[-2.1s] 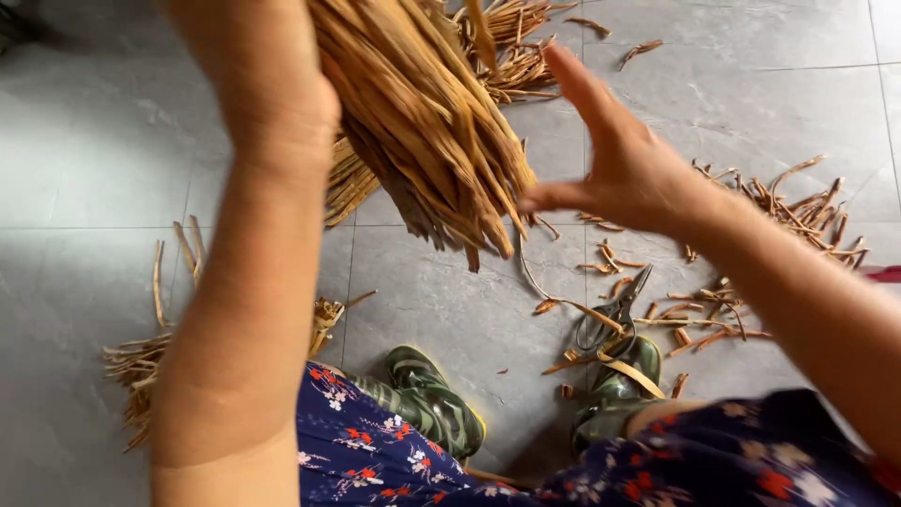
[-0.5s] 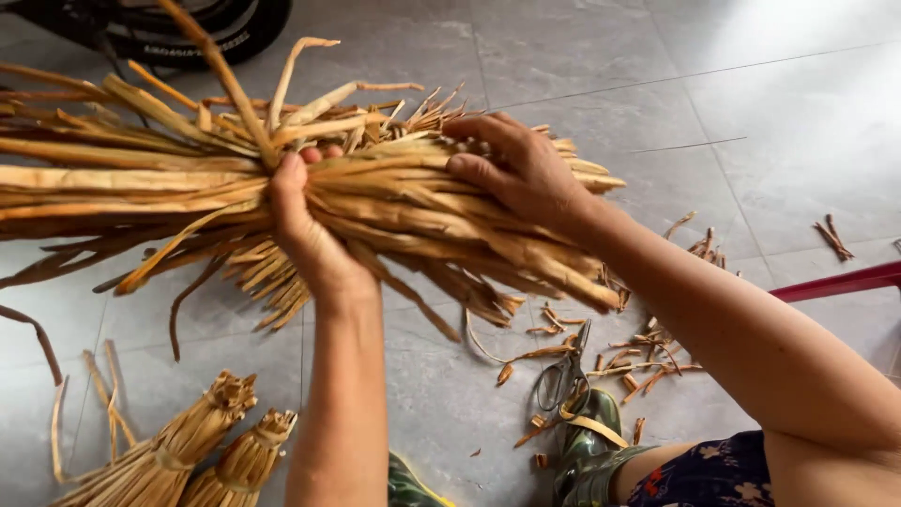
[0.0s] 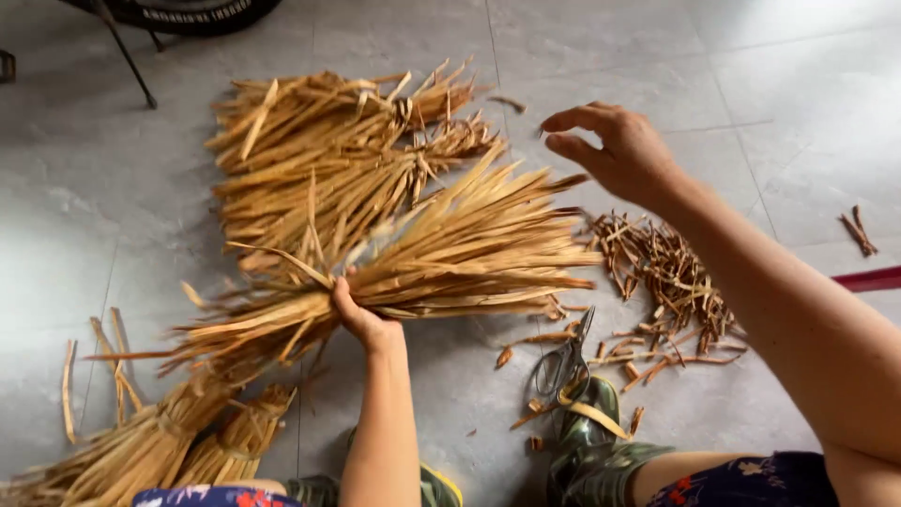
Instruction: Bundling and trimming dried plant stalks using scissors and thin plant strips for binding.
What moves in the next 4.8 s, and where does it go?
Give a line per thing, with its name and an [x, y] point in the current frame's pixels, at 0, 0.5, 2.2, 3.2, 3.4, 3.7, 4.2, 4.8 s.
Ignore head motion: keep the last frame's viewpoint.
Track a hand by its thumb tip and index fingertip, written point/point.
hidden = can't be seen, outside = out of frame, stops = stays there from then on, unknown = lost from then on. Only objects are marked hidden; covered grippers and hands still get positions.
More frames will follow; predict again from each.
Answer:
large loose bundle of dried stalks: [387, 282] [378, 311] [427, 277] [400, 274] [402, 272] [402, 272] [408, 280] [409, 288]
black-handled scissors: [566, 359] [566, 359] [566, 359] [630, 306] [659, 310] [561, 347] [605, 323] [573, 331]
left hand: [338, 277]/[349, 263] [340, 313]/[354, 304] [428, 284]/[421, 229] [422, 312]/[401, 244] [438, 313]/[411, 240] [473, 313]/[477, 287] [474, 325]/[480, 296] [485, 322]/[482, 293]
right hand: [555, 135]/[551, 119] [605, 133]/[599, 115] [771, 294]/[756, 282] [617, 336]/[637, 317] [651, 331]/[669, 311] [560, 372]/[562, 342] [598, 351]/[603, 324] [563, 353]/[565, 330]

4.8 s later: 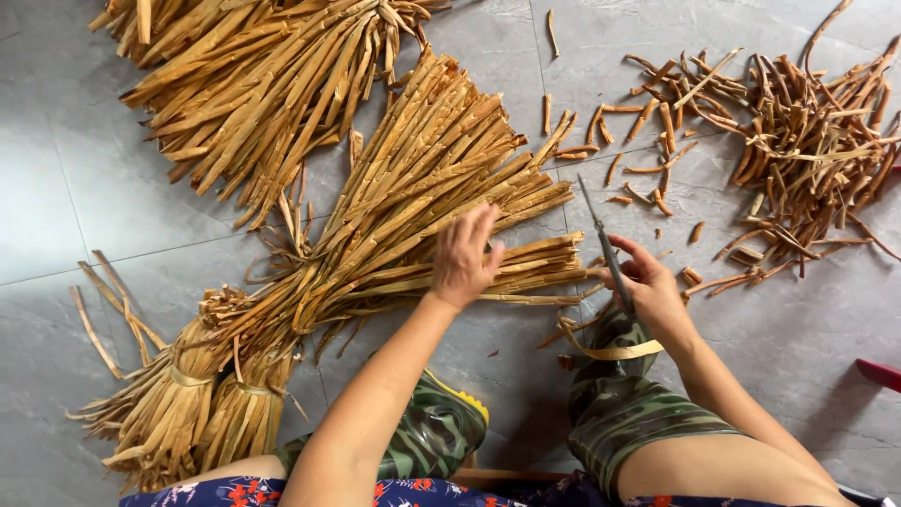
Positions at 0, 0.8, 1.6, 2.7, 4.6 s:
black-handled scissors: [608, 253] [611, 237] [595, 269] [599, 257] hidden
left hand: [502, 244]/[494, 209] [494, 238]/[489, 224] [512, 225]/[510, 221] [508, 237]/[501, 231] [462, 210]/[433, 174]
right hand: [599, 273]/[604, 239] [605, 255]/[608, 228] [598, 277]/[598, 260] [586, 277]/[595, 248] [801, 102]/[816, 71]

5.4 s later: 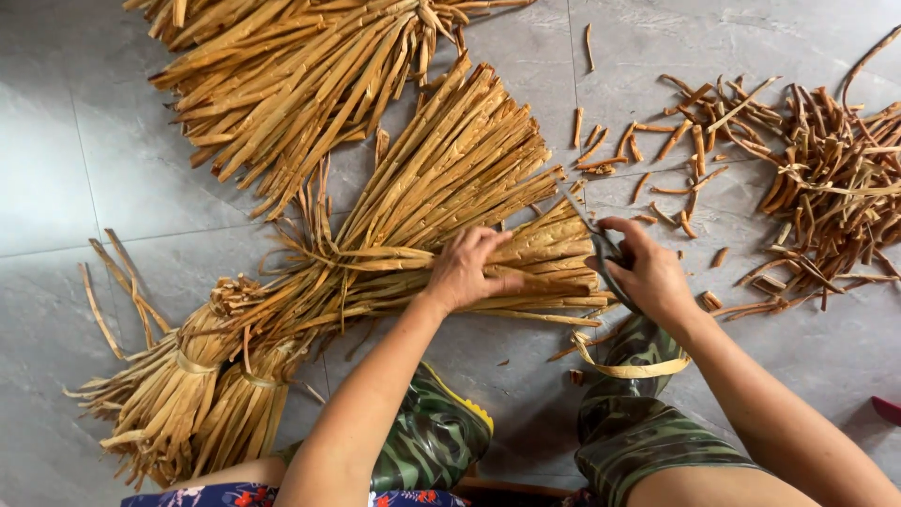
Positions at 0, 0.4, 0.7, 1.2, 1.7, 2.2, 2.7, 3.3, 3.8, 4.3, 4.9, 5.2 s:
black-handled scissors: [597, 239] [592, 283] [615, 282] [588, 262] [590, 273] [598, 281] [616, 262] [587, 235] [605, 264] [577, 242] [645, 236] [623, 219]
left hand: [509, 269]/[501, 230] [496, 243]/[477, 206] [499, 257]/[491, 233] [493, 210]/[486, 199] [458, 180]/[430, 143] [485, 234]/[480, 209] [502, 182]/[494, 179] [507, 203]/[506, 204] [537, 227]/[532, 229] [457, 176]/[428, 146] [481, 186]/[457, 151] [478, 208]/[470, 199]
right hand: [600, 258]/[610, 223] [597, 302]/[603, 272] [623, 304]/[626, 273] [590, 285]/[595, 253] [594, 296]/[595, 262] [606, 301]/[602, 267] [605, 285]/[605, 248] [572, 257]/[584, 221] [594, 280]/[598, 257] [582, 263]/[590, 226] [633, 252]/[638, 222] [613, 234]/[619, 202]

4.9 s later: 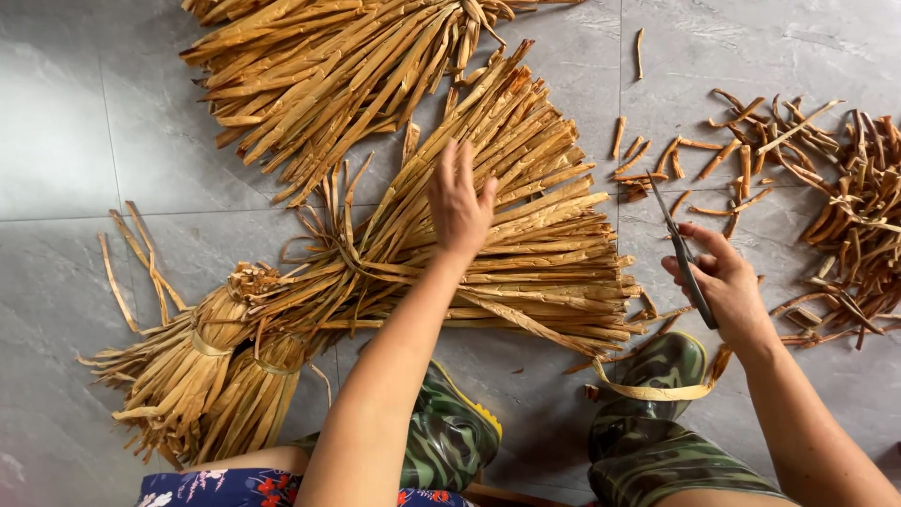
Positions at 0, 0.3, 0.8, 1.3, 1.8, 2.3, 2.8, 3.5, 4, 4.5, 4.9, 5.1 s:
large loose bundle of dried stalks: [439, 246] [441, 249] [441, 243] [441, 244] [445, 248] [443, 265] [440, 262] [443, 263] [447, 264] [437, 276] [437, 286] [437, 287]
black-handled scissors: [680, 249] [656, 230] [625, 244] [619, 235] [627, 222] [599, 247] [623, 245] [633, 245] [661, 245] [605, 245] [631, 252] [636, 239]
left hand: [510, 186]/[488, 148] [505, 208]/[496, 199] [515, 204]/[499, 190] [524, 222]/[516, 214] [512, 192]/[489, 162] [498, 192]/[489, 178] [484, 179]/[475, 175] [526, 229]/[533, 202] [525, 223]/[517, 188] [502, 211]/[487, 173] [482, 231]/[488, 190] [490, 244]/[496, 215]
right hand: [666, 266]/[674, 234] [647, 246]/[655, 212] [610, 249]/[620, 218] [604, 254]/[610, 220] [615, 242]/[633, 209] [597, 269]/[604, 229] [606, 269]/[619, 230] [619, 263]/[626, 228] [642, 252]/[656, 223] [587, 271]/[605, 228] [611, 266]/[624, 229] [612, 260]/[631, 219]

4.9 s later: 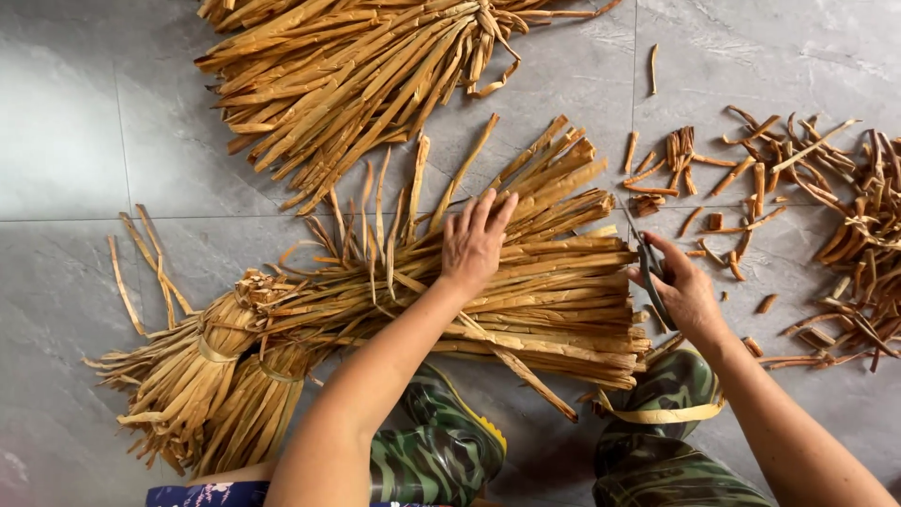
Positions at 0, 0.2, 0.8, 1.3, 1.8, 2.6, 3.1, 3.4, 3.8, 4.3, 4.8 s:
large loose bundle of dried stalks: [450, 286] [451, 287] [453, 291] [454, 285] [467, 275] [471, 294] [466, 307] [468, 312] [420, 183] [412, 185] [337, 222]
black-handled scissors: [646, 261] [654, 247] [622, 265] [694, 250] [685, 315] stops
left hand: [498, 233]/[506, 193] [506, 247]/[514, 218] [428, 199]/[417, 190] [514, 187]/[477, 151] [547, 221]/[519, 176] [560, 283]/[536, 270] [547, 349]/[553, 339] [516, 336]/[538, 318] [497, 303]/[496, 236] [481, 278]/[470, 210] [436, 268]/[443, 222]
right hand: [629, 275]/[644, 239] [631, 269]/[652, 229] [615, 284]/[635, 244] [669, 280]/[685, 243] [568, 424]/[550, 387] [534, 251]/[535, 245] [492, 301]/[517, 254] [514, 329]/[536, 298] [520, 317]/[512, 204] [504, 321]/[494, 249] [439, 338]/[444, 201]

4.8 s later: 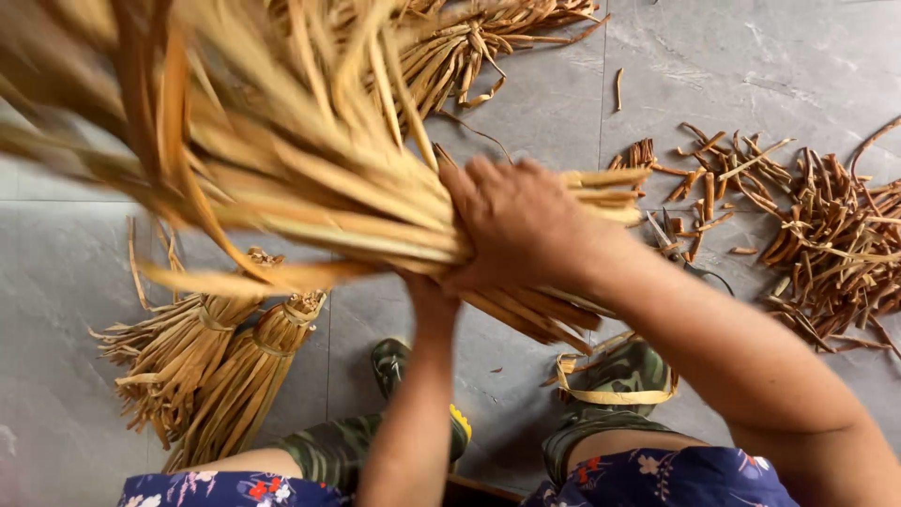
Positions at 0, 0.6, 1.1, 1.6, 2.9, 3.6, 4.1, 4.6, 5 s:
large loose bundle of dried stalks: [359, 190] [471, 245] [472, 260] [470, 292] [480, 277] [487, 251] [509, 279] [501, 282] [501, 282]
thin plant binding strip: hidden hidden hidden hidden outside [591, 302] [609, 310] [588, 280] [576, 243]
left hand: [444, 241]/[450, 205] [482, 294]/[475, 322] [615, 281]/[580, 200] [562, 314]/[579, 252] [558, 262]/[575, 229] [547, 249]/[546, 206] [587, 282]/[573, 196] [573, 219]/[561, 217] [578, 233]/[579, 221]
right hand: [447, 293]/[457, 172] [528, 299]/[529, 241] [558, 330]/[554, 321] [582, 333]/[572, 326] outside [582, 270]/[578, 262] [629, 350]/[623, 339] [587, 295]/[586, 284] [581, 248]/[581, 241]

